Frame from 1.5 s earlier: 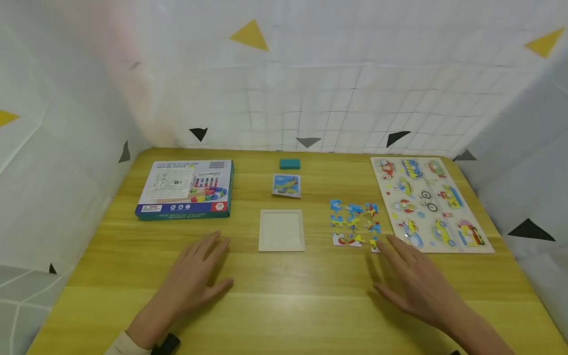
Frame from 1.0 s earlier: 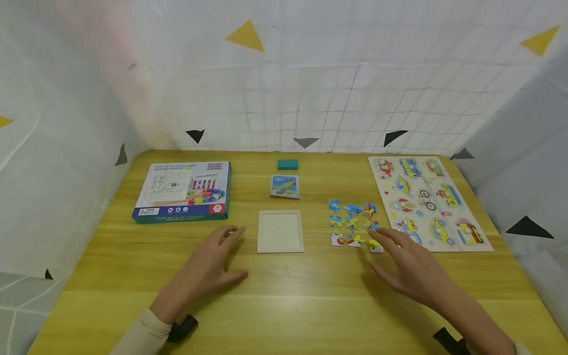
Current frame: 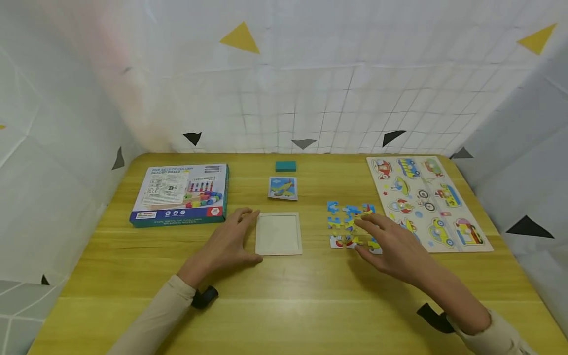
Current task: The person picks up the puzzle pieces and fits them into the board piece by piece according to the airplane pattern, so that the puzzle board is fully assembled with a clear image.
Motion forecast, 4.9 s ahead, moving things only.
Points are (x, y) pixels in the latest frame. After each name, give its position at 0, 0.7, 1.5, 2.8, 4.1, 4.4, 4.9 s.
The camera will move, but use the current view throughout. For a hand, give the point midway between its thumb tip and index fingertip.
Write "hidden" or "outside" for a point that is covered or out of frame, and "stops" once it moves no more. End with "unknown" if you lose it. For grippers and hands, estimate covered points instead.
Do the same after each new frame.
blue sky corner puzzle piece: (332, 206) (332, 206) (332, 206) (331, 205) (298, 217) (291, 218) (283, 220)
right hand: (361, 236) (353, 221) (341, 208) (332, 209) (300, 220) (295, 222) (285, 224)

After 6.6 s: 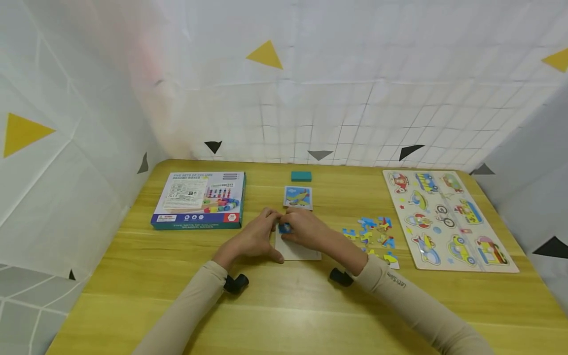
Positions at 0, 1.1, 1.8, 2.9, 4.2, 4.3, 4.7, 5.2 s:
right hand: (287, 232) (293, 232) (323, 229) (351, 233) (351, 233) (351, 233) (348, 233) (345, 231)

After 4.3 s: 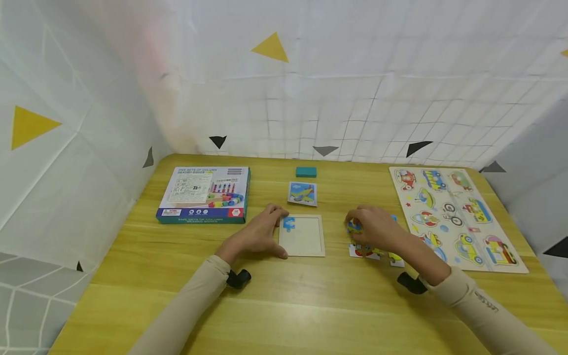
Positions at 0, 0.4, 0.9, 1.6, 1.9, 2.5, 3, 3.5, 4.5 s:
blue and yellow puzzle piece: (354, 227) (352, 226) (347, 225) (338, 223) (333, 225) (317, 229) (308, 232) (300, 232) (289, 232)
right hand: (356, 230) (353, 230) (349, 229) (339, 226) (333, 227) (319, 231) (311, 233) (304, 234) (293, 235)

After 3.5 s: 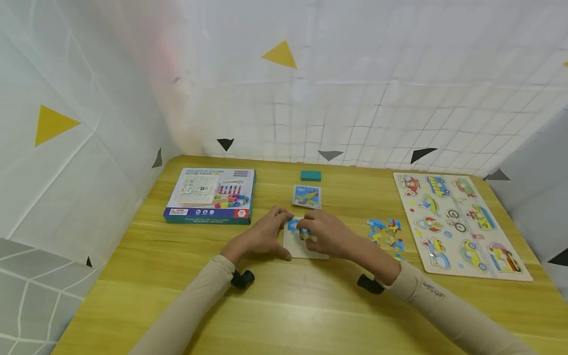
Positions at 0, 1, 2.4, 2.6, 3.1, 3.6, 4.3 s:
blue and yellow puzzle piece: (304, 234) (294, 233) stops
right hand: (308, 236) (298, 237) (296, 241) (296, 241) (296, 239) (297, 237) (332, 237)

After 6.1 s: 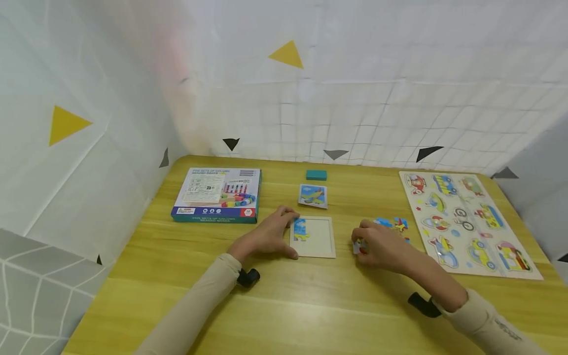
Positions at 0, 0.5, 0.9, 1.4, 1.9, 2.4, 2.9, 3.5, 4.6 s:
white and red corner puzzle piece: (359, 247) (346, 247) (338, 246) (326, 245) (318, 243) (312, 242) (308, 244) (299, 245) (298, 246)
right hand: (362, 251) (350, 252) (344, 250) (329, 248) (321, 248) (315, 247) (311, 249) (303, 248) (302, 250)

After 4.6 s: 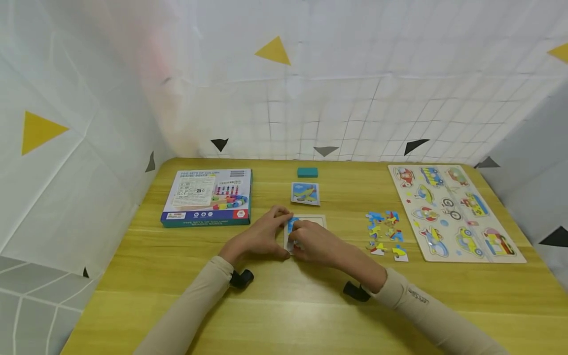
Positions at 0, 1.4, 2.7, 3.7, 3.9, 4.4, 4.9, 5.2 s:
right hand: (297, 249) (297, 246) (323, 243) (340, 241) (345, 239) (362, 230) (376, 222) (379, 219)

